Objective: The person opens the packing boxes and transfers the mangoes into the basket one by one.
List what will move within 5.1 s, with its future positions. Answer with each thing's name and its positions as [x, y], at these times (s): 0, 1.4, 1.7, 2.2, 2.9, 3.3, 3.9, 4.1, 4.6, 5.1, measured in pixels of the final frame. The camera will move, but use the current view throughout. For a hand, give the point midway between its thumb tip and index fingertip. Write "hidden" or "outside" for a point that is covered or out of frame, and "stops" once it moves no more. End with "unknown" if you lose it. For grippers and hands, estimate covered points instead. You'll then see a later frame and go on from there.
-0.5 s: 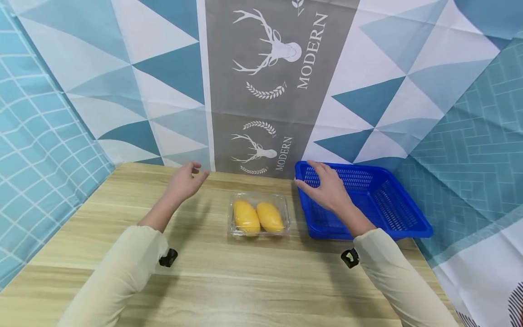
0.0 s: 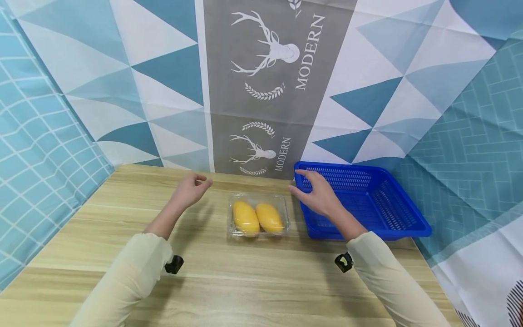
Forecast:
left hand: [202, 180] [219, 205] [220, 208] [221, 211] stops
right hand: [288, 179] [258, 203] [251, 209] [237, 218] [228, 227] [227, 228] [226, 228] [227, 228] [229, 228] [234, 232]

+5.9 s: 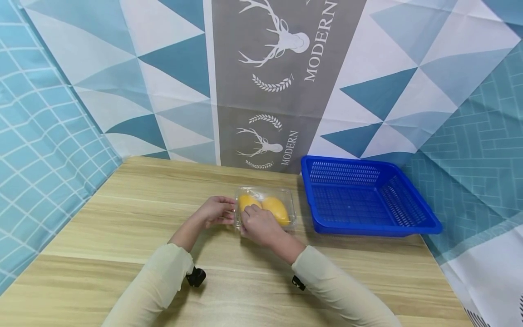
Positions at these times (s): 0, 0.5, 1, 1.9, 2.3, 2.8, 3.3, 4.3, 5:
left hand: [229, 207] [229, 207] [229, 206] [228, 205] [228, 204] [227, 204] [228, 204] [229, 189] [230, 175]
right hand: [238, 223] [240, 224] [238, 224] [271, 222] [274, 222] [274, 221] [274, 221] [280, 197] [290, 178]

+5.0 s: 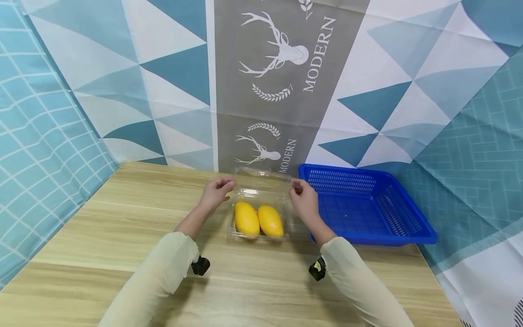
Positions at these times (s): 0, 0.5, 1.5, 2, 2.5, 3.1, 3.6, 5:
right hand: [288, 185] [287, 179] [282, 182] [281, 186] [281, 189] [280, 189] stops

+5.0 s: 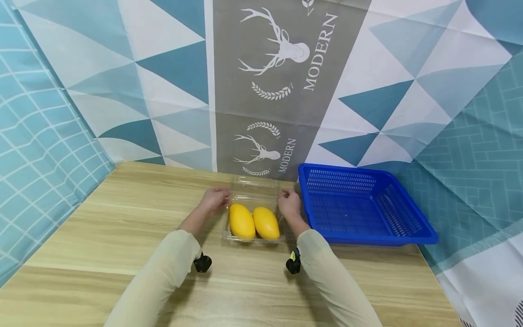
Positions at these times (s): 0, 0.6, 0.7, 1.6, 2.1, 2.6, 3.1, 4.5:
left hand: [224, 191] [222, 199] [221, 201] [221, 207] stops
right hand: [277, 192] [275, 193] [274, 193] [267, 202] [261, 205] [259, 209] [256, 213] [254, 219]

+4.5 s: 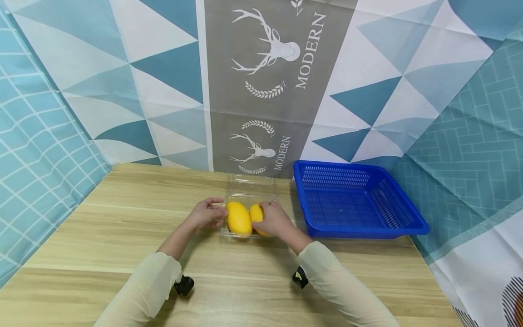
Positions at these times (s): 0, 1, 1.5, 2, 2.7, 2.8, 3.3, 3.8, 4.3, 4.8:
yellow mango: [261, 219] [258, 217] [258, 214] [261, 209] [263, 205] [264, 204] [268, 200] [274, 195] [280, 190] [285, 189]
right hand: [251, 216] [251, 217] [251, 213] [254, 209] [258, 205] [258, 204] [262, 199] [269, 195] [276, 190] [281, 188]

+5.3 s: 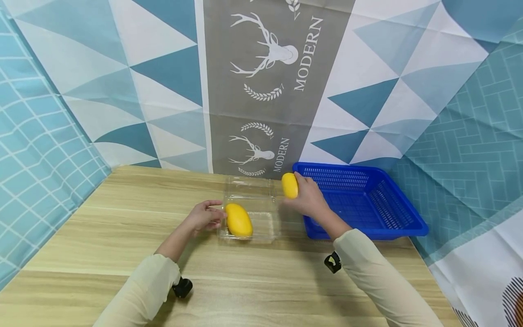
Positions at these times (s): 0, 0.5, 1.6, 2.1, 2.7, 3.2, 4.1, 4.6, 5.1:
yellow mango: [290, 187] [296, 185] [308, 187] [312, 189] [314, 191] [318, 192] [321, 193] stops
right hand: [286, 186] [293, 185] [305, 186] [309, 189] [313, 191] [315, 192] [320, 192] stops

